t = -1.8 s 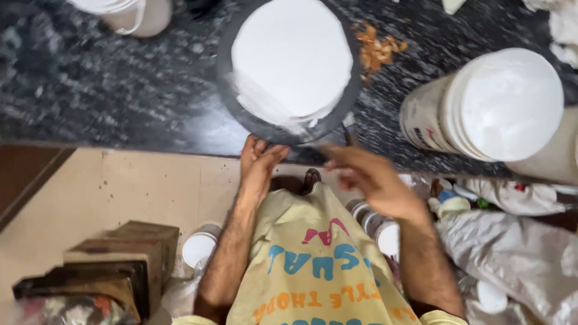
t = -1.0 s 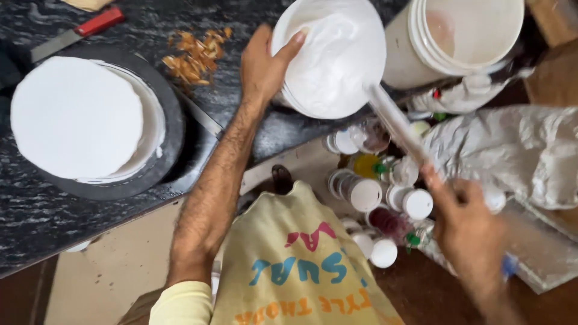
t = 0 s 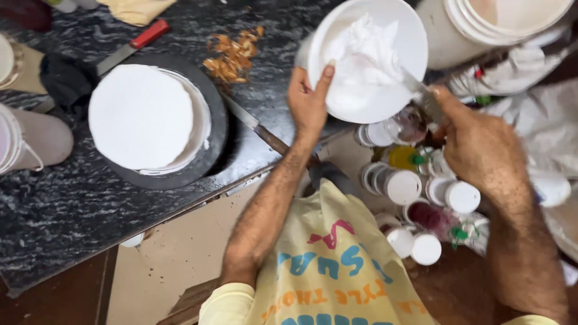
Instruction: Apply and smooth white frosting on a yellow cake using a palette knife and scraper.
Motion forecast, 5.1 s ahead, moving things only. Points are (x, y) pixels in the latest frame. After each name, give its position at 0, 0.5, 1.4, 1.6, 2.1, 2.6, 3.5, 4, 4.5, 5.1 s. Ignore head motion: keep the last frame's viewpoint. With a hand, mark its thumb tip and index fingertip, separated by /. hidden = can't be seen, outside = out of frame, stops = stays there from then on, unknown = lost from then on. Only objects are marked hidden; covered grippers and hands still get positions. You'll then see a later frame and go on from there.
white frosting bucket: (363, 61) (418, 6) (382, 30) stops
blue-handled palette knife: (429, 101) (426, 18) (426, 18) (426, 18) (426, 18) (426, 18) (426, 18) (426, 18) hidden hidden
black card scraper: hidden hidden hidden hidden outside (225, 20) (282, 113) (271, 206) (198, 271) (167, 285)
black cloth: (68, 81) (68, 81) (68, 81) (68, 81) (68, 81) (68, 81) (127, 214) (153, 232) (202, 262) (174, 263)
dark round turntable: (161, 121) (161, 121) (155, 119) (153, 122) (162, 152) stops
white frosted cake: (144, 117) (144, 117) (136, 117) (136, 122) (147, 155) stops
left hand: (332, 69)/(312, 89) (379, 37)/(363, 50) (239, 161)/(234, 156) (226, 181)/(218, 174) (175, 220)/(167, 213) (104, 172)/(99, 164) (90, 226)/(86, 229) (131, 249)/(126, 246) (186, 272)/(175, 267) (148, 275)/(145, 273)
right hand: (444, 130)/(434, 92) (389, 105)/(384, 83) outside outside outside (263, 11)/outside (281, 117)/(283, 100) (272, 208)/(272, 192) (196, 278)/(200, 275) (160, 289)/(170, 281)

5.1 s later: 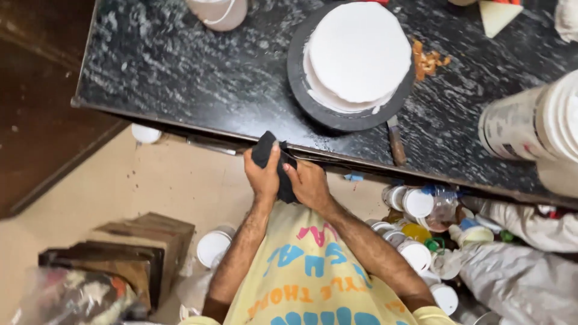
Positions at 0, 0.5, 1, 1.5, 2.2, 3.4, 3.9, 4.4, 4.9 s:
black card scraper: (289, 170) (294, 154) (357, 146) (441, 135) (435, 108) (430, 108) (431, 110) stops
black cloth: (274, 162) (254, 153) (257, 142) (276, 98) stops
dark round turntable: (351, 67) (351, 67) (351, 67) (345, 74) (351, 80) (350, 84) stops
white frosted cake: (359, 54) (359, 54) (359, 54) (351, 65) (357, 77) (354, 83) (355, 83) stops
left hand: (274, 149)/(263, 147) (231, 131)/(243, 138) (226, 139)/(246, 128) (313, 130)/(308, 104) (324, 151)/(320, 122) (316, 156)/(308, 117) (341, 183)/(344, 147) (345, 198)/(357, 158) (341, 182)/(342, 148)
right hand: (284, 168)/(290, 169) (298, 159)/(294, 165) (290, 184)/(273, 167) (442, 142)/(455, 132) (427, 126)/(432, 115) (426, 124)/(428, 116) (426, 125)/(428, 118) stops

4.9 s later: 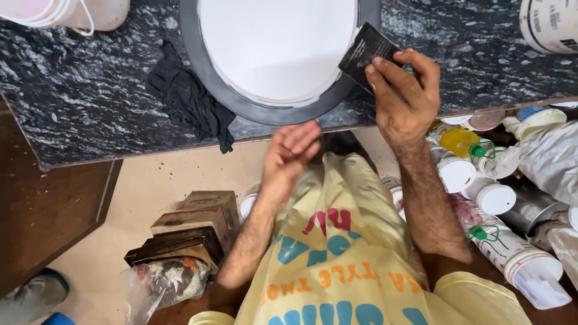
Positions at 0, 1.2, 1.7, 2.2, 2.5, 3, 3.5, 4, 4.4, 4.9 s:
black card scraper: (369, 56) (373, 59) (370, 63) (369, 71) (368, 73) (453, 90) (530, 82) outside (399, 53) (369, 61)
dark round turntable: (280, 32) (287, 27) (292, 29) (295, 27) (295, 25) (279, 23) (272, 33) (274, 28) (284, 32) (290, 33)
white frosted cake: (275, 32) (283, 28) (283, 26) (288, 24) (292, 22) (273, 14) (261, 25) (267, 22) (277, 32) (279, 34)
left hand: (295, 165)/(286, 125) (288, 156)/(275, 110) (290, 160)/(283, 112) (280, 154)/(272, 113) (309, 174)/(313, 129) (268, 140)/(259, 120) (244, 128)/(240, 115) (243, 127)/(238, 117) (200, 73)/(204, 62) (292, 139)/(281, 126)
right hand: (368, 75)/(366, 68) (373, 80)/(371, 71) (374, 85)/(372, 73) (383, 97)/(378, 81) (381, 98)/(379, 85) (465, 105)/(471, 93) outside outside (398, 74)/(405, 71) (369, 77)/(377, 60)

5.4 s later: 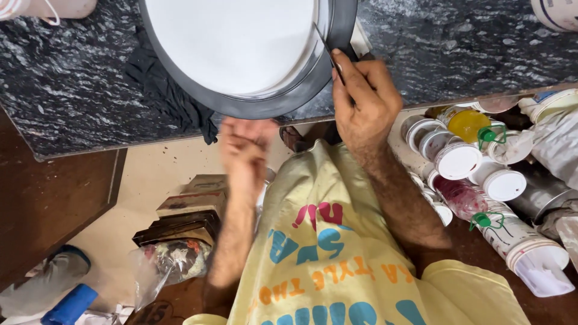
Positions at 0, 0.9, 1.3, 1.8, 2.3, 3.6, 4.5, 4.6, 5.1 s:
black card scraper: (328, 50) (332, 59) (350, 90) outside (388, 43) (330, 55) (331, 59) (331, 59) (329, 65)
white frosted cake: (231, 25) (236, 23) (235, 12) (226, 29) (240, 29) (231, 35) (229, 27) stops
left hand: (261, 152)/(236, 107) (246, 147)/(226, 105) (236, 145)/(220, 120) (211, 118)/(212, 111) (237, 127)/(224, 103) (249, 146)/(229, 104) (289, 172)/(290, 120) (267, 156)/(256, 110) (262, 156)/(254, 112)
right hand: (335, 72)/(338, 51) (341, 82)/(342, 61) (365, 105)/(367, 94) outside (392, 57)/(400, 45) (342, 80)/(341, 62) (347, 85)/(342, 62) (347, 86)/(342, 65) (347, 88)/(342, 68)

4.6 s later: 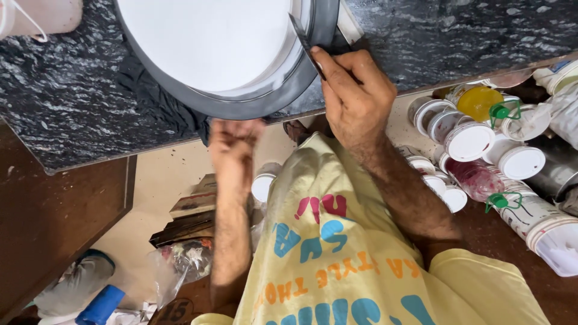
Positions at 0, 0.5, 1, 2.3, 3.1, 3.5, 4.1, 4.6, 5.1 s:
black card scraper: (305, 43) (304, 50) (309, 55) (355, 19) (332, 21) (333, 21) (447, 29) hidden hidden
dark round turntable: (226, 18) (223, 15) (224, 18) (237, 17) (237, 21) (232, 14) outside outside (240, 9)
white frosted cake: (206, 22) (202, 21) (207, 21) (235, 17) (238, 25) (230, 17) outside outside (235, 0)
left hand: (256, 152)/(242, 105) (252, 151)/(239, 108) (244, 147)/(222, 109) (139, 51)/(148, 37) (260, 132)/(250, 112) (280, 148)/(268, 110) (258, 92)/(231, 72) (263, 99)/(230, 75) (294, 119)/(275, 94)
right hand: (326, 70)/(317, 49) (326, 73)/(317, 52) (331, 77)/(323, 58) (359, 17)/(369, 10) (334, 15)/(344, 12) (336, 18)/(345, 14) (460, 48)/(483, 18) outside outside

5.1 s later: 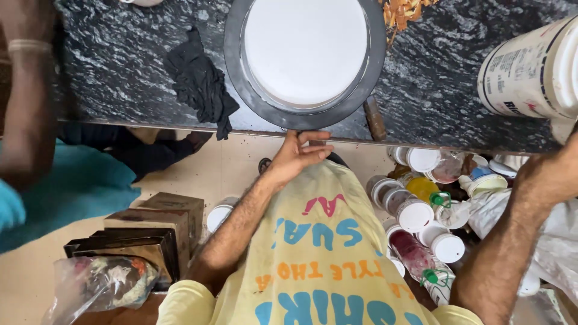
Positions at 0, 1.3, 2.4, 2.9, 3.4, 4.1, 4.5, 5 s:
blue-handled palette knife: hidden outside hidden hidden outside outside outside (549, 191)
black card scraper: hidden (382, 96) (395, 82) (475, 91) hidden hidden hidden hidden
dark round turntable: (304, 52) (293, 62) (298, 71) (302, 69) (252, 53) stops
white frosted cake: (305, 45) (303, 60) (307, 71) (308, 64) (240, 46) stops
left hand: (319, 148)/(305, 124) (246, 135)/(236, 105) (301, 161)/(304, 132) (259, 149)/(242, 113) (272, 167)/(270, 142) (326, 183)/(328, 161) (379, 134)/(379, 122) outside/(490, 22)
right hand: (558, 155)/outside (397, 97)/(401, 86) (404, 107)/(390, 86) (464, 112)/(476, 109) outside (577, 240)/outside outside (521, 210)/(500, 222)

